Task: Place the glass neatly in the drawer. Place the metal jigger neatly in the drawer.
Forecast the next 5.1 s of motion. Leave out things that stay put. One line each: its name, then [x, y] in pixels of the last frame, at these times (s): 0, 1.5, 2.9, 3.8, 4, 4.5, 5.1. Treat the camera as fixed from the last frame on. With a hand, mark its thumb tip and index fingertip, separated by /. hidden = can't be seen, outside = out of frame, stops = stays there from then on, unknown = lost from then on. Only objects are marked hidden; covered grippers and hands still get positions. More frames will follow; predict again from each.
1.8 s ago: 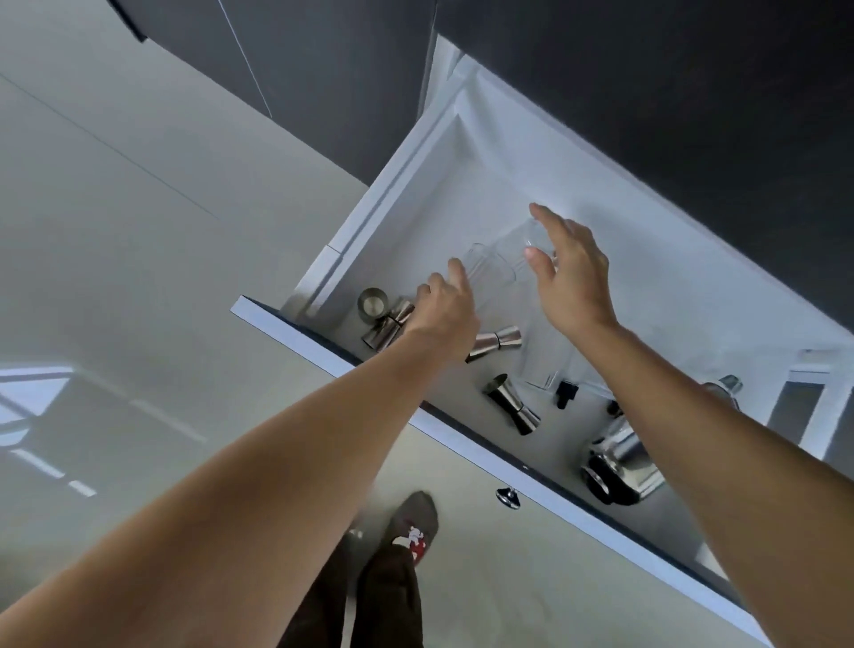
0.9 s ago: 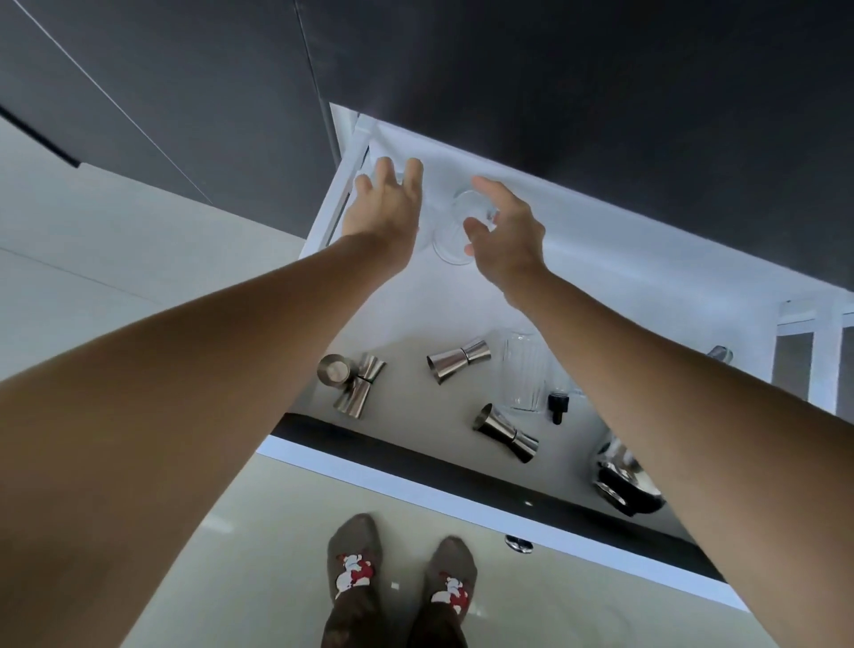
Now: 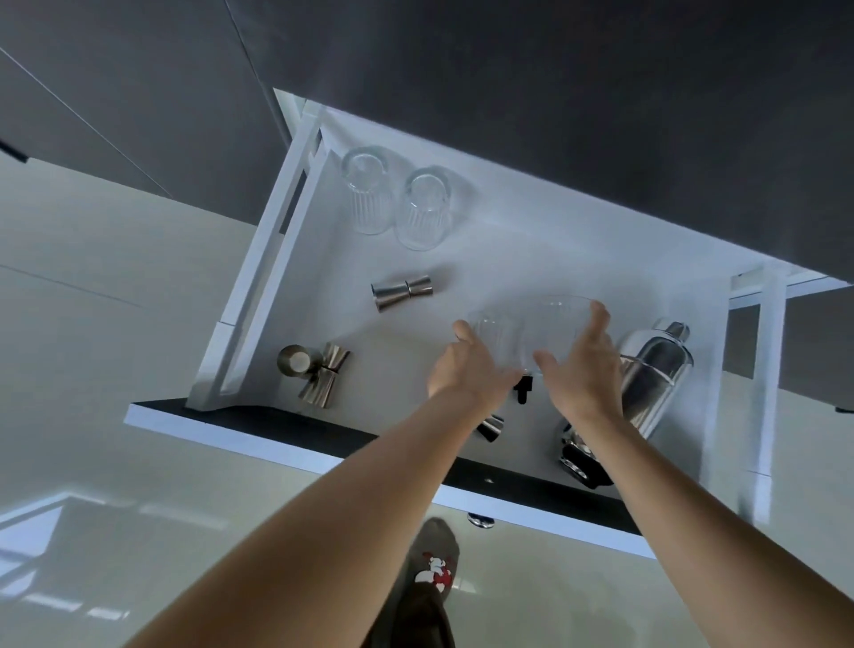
ribbed clear glass: [496, 339] [349, 237] stops
clear glass with label: [559, 331] [448, 253] [405, 255] stops
metal jigger: [296, 361] [296, 361] [296, 361] [311, 321] [323, 294] [330, 292] [330, 292]
metal jigger: [324, 375] [324, 375] [324, 375] [335, 372] [361, 324] [365, 316] [365, 316]
metal jigger: [403, 291] [403, 291] [403, 291] [403, 291] [403, 291] [403, 291] [406, 360]
metal jigger: [490, 426] [490, 426] [490, 426] [490, 426] [490, 426] [490, 426] [490, 357]
left hand: [517, 367]/[465, 338] [352, 267]/[320, 234] [355, 270]/[327, 185] [317, 331]/[310, 314] [332, 303]/[323, 290] [326, 375]/[318, 360] [401, 372]/[416, 341]
right hand: [540, 352]/[593, 306] [441, 276]/[469, 251] [417, 286]/[421, 226] [345, 347]/[352, 355] [365, 318]/[375, 327] [419, 337]/[425, 309] [514, 377]/[509, 356]

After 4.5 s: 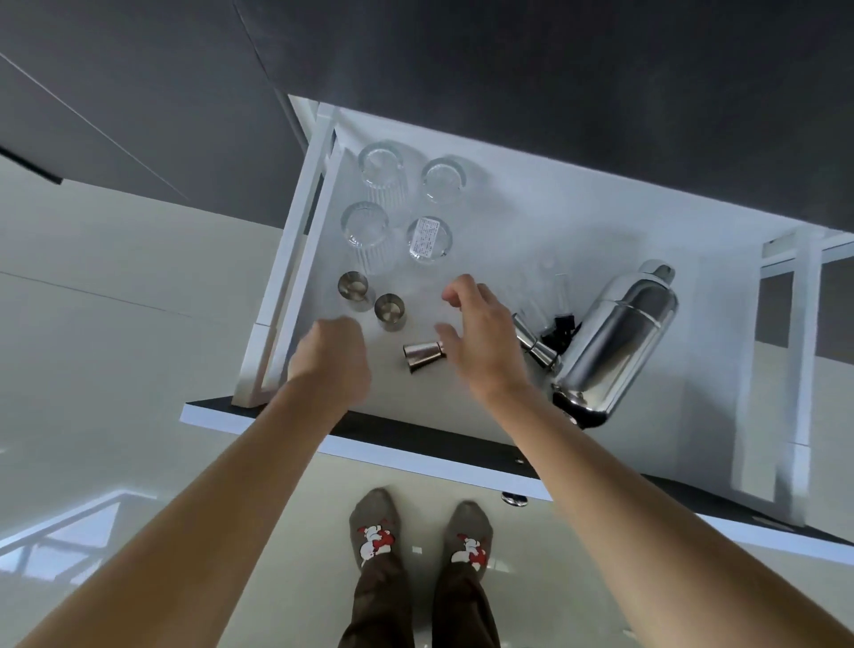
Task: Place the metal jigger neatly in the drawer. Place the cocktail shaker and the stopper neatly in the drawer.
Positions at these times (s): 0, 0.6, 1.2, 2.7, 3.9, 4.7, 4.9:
metal jigger: [427, 353] [430, 349] [346, 337] stops
metal jigger: [535, 343] [513, 342] [395, 353] [392, 346] stops
steel cocktail shaker: [615, 346] [615, 346] [615, 346] [676, 369] stops
small clear bottle with black stopper: [539, 321] [539, 321] [539, 321] [539, 321] [514, 332] [488, 236] [489, 252]
small clear bottle with black stopper: [560, 305] [560, 305] [560, 305] [560, 305] [602, 323] [527, 259] [538, 239]
left hand: [355, 368]/[346, 353] [426, 361]/[439, 330] [356, 338]/[339, 322] [632, 405]/[629, 367] [490, 334]/[507, 314] [478, 270]/[470, 237] [475, 311]/[459, 270]
right hand: [441, 326]/[446, 298] [537, 359]/[531, 339] [403, 364]/[393, 339] [672, 360]/[705, 314] [609, 325]/[589, 313] [511, 261]/[530, 241] [532, 291]/[549, 264]

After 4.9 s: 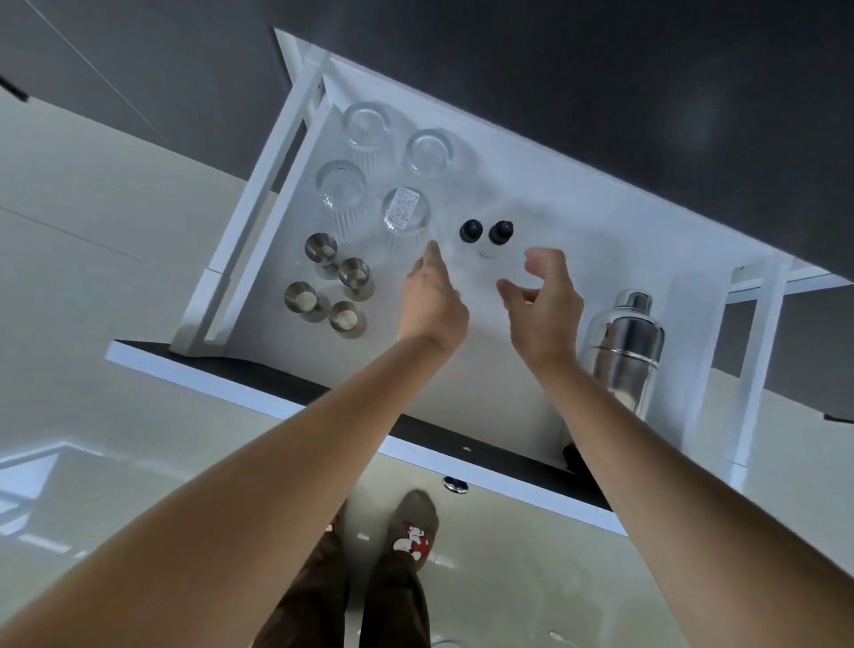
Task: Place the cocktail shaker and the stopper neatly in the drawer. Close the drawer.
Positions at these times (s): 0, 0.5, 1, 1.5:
white drawer with dark front: [467, 301] [467, 301] [497, 298] [531, 216]
left hand: [444, 292]/[435, 249] [304, 458]/[328, 451] [358, 361]/[385, 343] [370, 231]/[428, 229]
right hand: [505, 280]/[526, 256] [567, 535]/[549, 527] [582, 443]/[546, 439] [615, 324]/[582, 329]

